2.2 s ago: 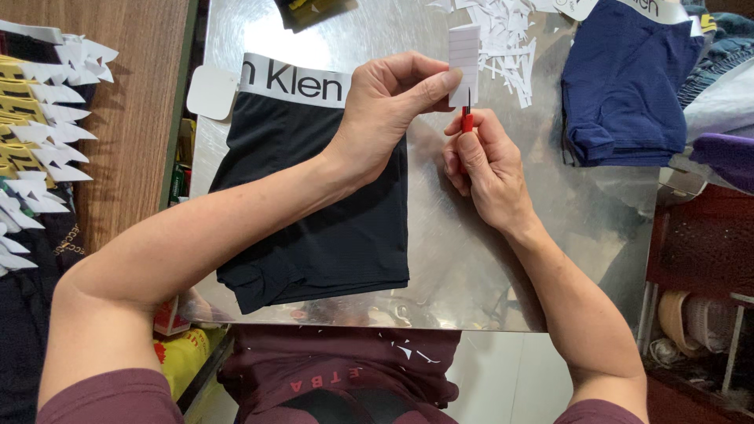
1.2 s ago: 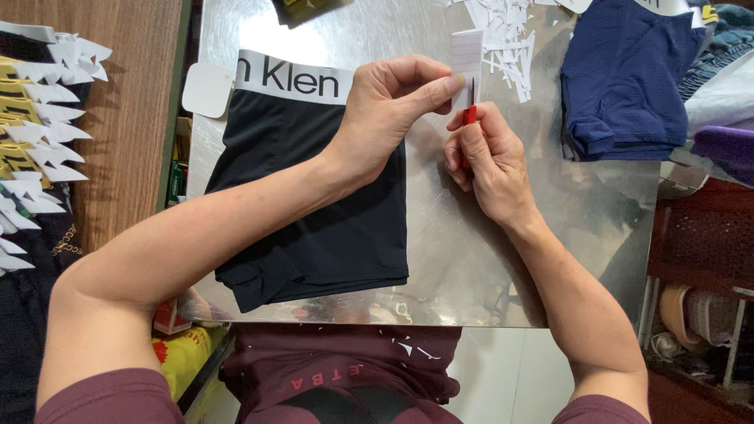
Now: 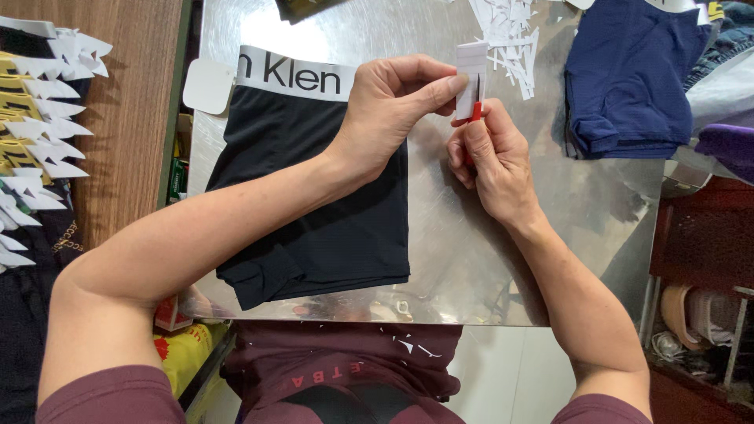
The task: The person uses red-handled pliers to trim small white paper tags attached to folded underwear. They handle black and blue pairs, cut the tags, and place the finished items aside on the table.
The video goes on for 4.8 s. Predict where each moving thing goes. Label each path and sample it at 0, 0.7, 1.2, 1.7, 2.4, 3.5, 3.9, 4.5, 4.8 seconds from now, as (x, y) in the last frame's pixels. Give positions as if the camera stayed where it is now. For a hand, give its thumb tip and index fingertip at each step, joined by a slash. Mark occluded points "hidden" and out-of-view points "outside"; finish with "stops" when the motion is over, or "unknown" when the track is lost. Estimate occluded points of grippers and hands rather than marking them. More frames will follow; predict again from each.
red-handled snips: (476, 111) (469, 112) (467, 109) (468, 103) (479, 114) (465, 107) (444, 115) stops
white paper tag: (470, 79) (462, 92) (456, 100) (454, 104) (440, 93) (431, 93) (437, 85) (437, 92) (439, 91)
left hand: (453, 84)/(461, 83) (446, 87)/(454, 86) (447, 94)/(453, 93) (444, 97)/(452, 95) (434, 92)/(436, 83) (427, 84)/(435, 75) (426, 77)/(433, 76) (429, 84)/(438, 82) (428, 85)/(436, 83)
right hand: (474, 122)/(456, 126) (469, 123)/(451, 128) (467, 121)/(446, 125) (467, 111)/(448, 116) (458, 121)/(454, 118) (475, 106)/(443, 111) (454, 115)/(421, 123) stops

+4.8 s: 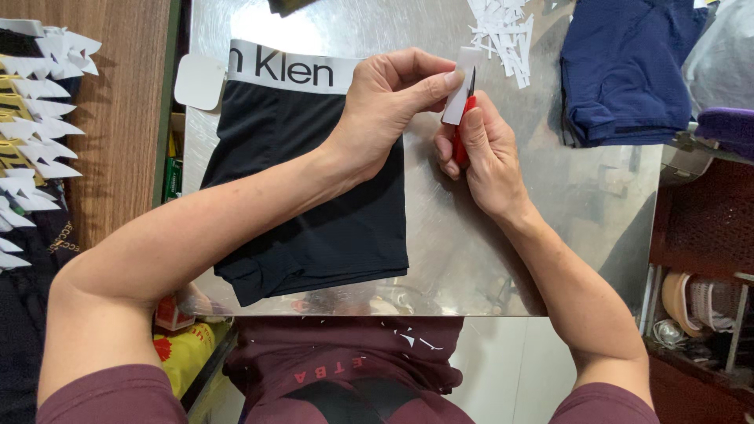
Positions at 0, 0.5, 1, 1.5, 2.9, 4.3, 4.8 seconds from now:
red-handled snips: (468, 110) (466, 110) (465, 112) (466, 115) (519, 91) (456, 107) (459, 105)
white paper tag: (461, 86) (459, 88) (455, 97) (452, 105) (450, 117) (426, 65) (429, 63)
left hand: (451, 80)/(458, 78) (449, 81)/(455, 80) (447, 89)/(453, 87) (447, 93)/(452, 94) (439, 120)/(447, 98) (418, 67)/(415, 76) (419, 67)/(416, 76)
right hand: (477, 111)/(439, 115) (475, 112)/(436, 115) (477, 113)/(434, 117) (478, 113)/(448, 134) (469, 104)/(499, 106) (475, 97)/(442, 115) (478, 94)/(442, 112)

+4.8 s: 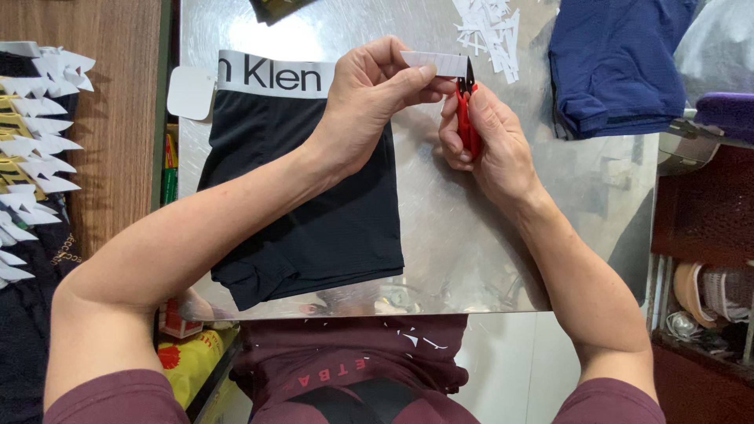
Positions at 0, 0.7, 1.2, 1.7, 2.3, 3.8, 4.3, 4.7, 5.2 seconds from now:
left hand: (425, 68)/(422, 77) (426, 68)/(422, 77) (428, 67)/(423, 80) (430, 78)/(426, 88) (430, 81)/(429, 91) (424, 67)/(428, 67) (428, 69)/(433, 68) stops
right hand: (484, 92)/(449, 111) (483, 92)/(453, 117) (480, 96)/(457, 121) (482, 96)/(459, 124) (486, 88)/(464, 116) (470, 99)/(443, 117) (469, 103)/(444, 123) (469, 104)/(445, 125) (475, 107)/(453, 132)

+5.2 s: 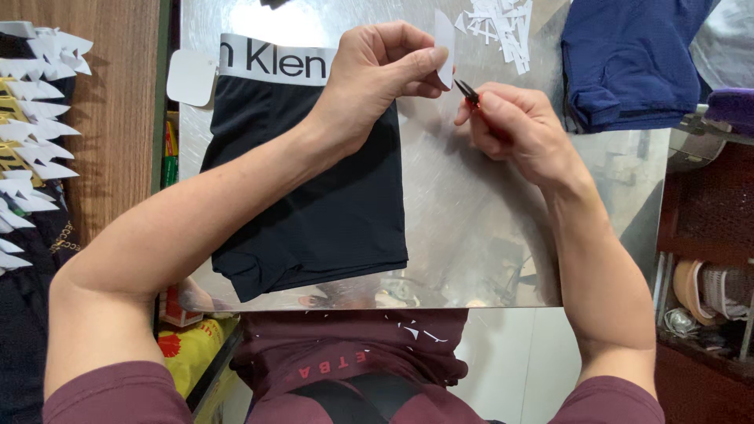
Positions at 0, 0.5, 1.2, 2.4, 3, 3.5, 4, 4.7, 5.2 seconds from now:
red-handled snips: (476, 102) (472, 112) (469, 116) (478, 99) (483, 84) (464, 98) (464, 98) (484, 123) (478, 123)
white paper tag: (444, 49) (451, 79) (450, 83) (448, 61) (446, 60) (449, 68) (449, 68) (449, 87) (449, 94)
left hand: (438, 53)/(442, 60) (446, 79)/(447, 84) (443, 83)/(444, 87) (436, 65)/(446, 68) (435, 61)/(444, 65) (436, 69)/(447, 72) (437, 72)/(448, 74) (442, 85)/(444, 91) (442, 92)/(446, 97)
right hand: (486, 96)/(461, 122) (485, 106)/(463, 133) (478, 111)/(461, 137) (460, 106)/(477, 87) (493, 88)/(469, 100) (481, 97)/(455, 117) (480, 96)/(455, 118) (490, 104)/(466, 133) (483, 109)/(460, 137)

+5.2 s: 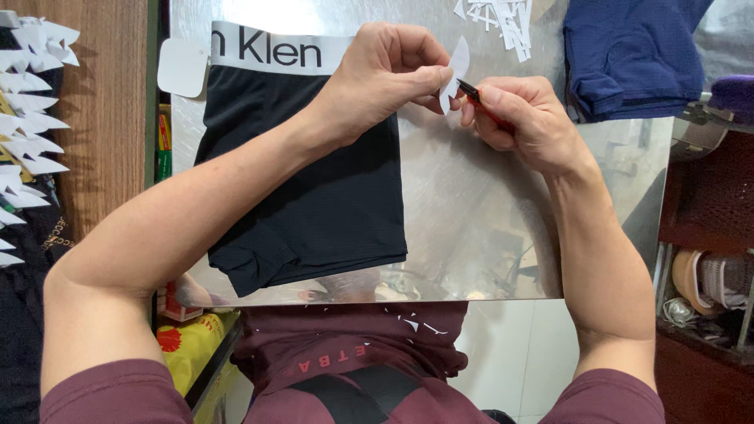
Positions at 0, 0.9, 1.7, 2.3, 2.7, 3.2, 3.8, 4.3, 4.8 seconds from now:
red-handled snips: (484, 104) (473, 76) (472, 77) (482, 105) (476, 100) (478, 90) (545, 49) stops
white paper tag: (455, 73) (456, 60) (456, 61) (445, 77) (445, 82) (445, 77) (450, 79) (449, 93) (444, 87)
left hand: (448, 71)/(452, 77) (446, 62)/(453, 63) (442, 62)/(454, 65) (437, 69)/(441, 80) (440, 76)/(442, 85) (438, 71)/(438, 80) (441, 92)/(437, 90) (437, 88)/(438, 85) (432, 74)/(439, 57)
right hand: (490, 89)/(465, 119) (486, 77)/(463, 101) (486, 79)/(463, 102) (490, 85)/(468, 119) (484, 91)/(464, 119) (492, 80)/(474, 110) (456, 78)/(461, 56) (468, 80)/(463, 61) (461, 71)/(456, 65)

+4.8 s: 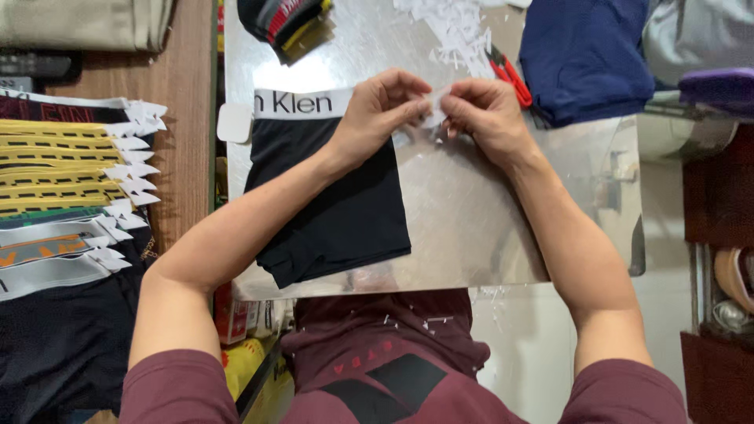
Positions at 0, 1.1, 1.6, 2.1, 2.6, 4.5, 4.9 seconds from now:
white paper tag: (435, 110) (392, 89) (385, 93) (383, 88) (381, 85) (43, 250) (73, 271)
black boxer briefs with white waistband: (329, 184) (329, 184) (329, 184) (329, 184) (329, 184) outside (1, 386)
left hand: (423, 101)/(427, 89) (357, 83)/(354, 77) (367, 94)/(362, 75) (367, 96)/(364, 74) (368, 95)/(364, 72) outside outside
right hand: (447, 97)/(443, 93) (406, 73)/(407, 73) (426, 99)/(425, 99) (391, 91)/(392, 69) (394, 86)/(394, 69) outside (263, 148)/(270, 134)

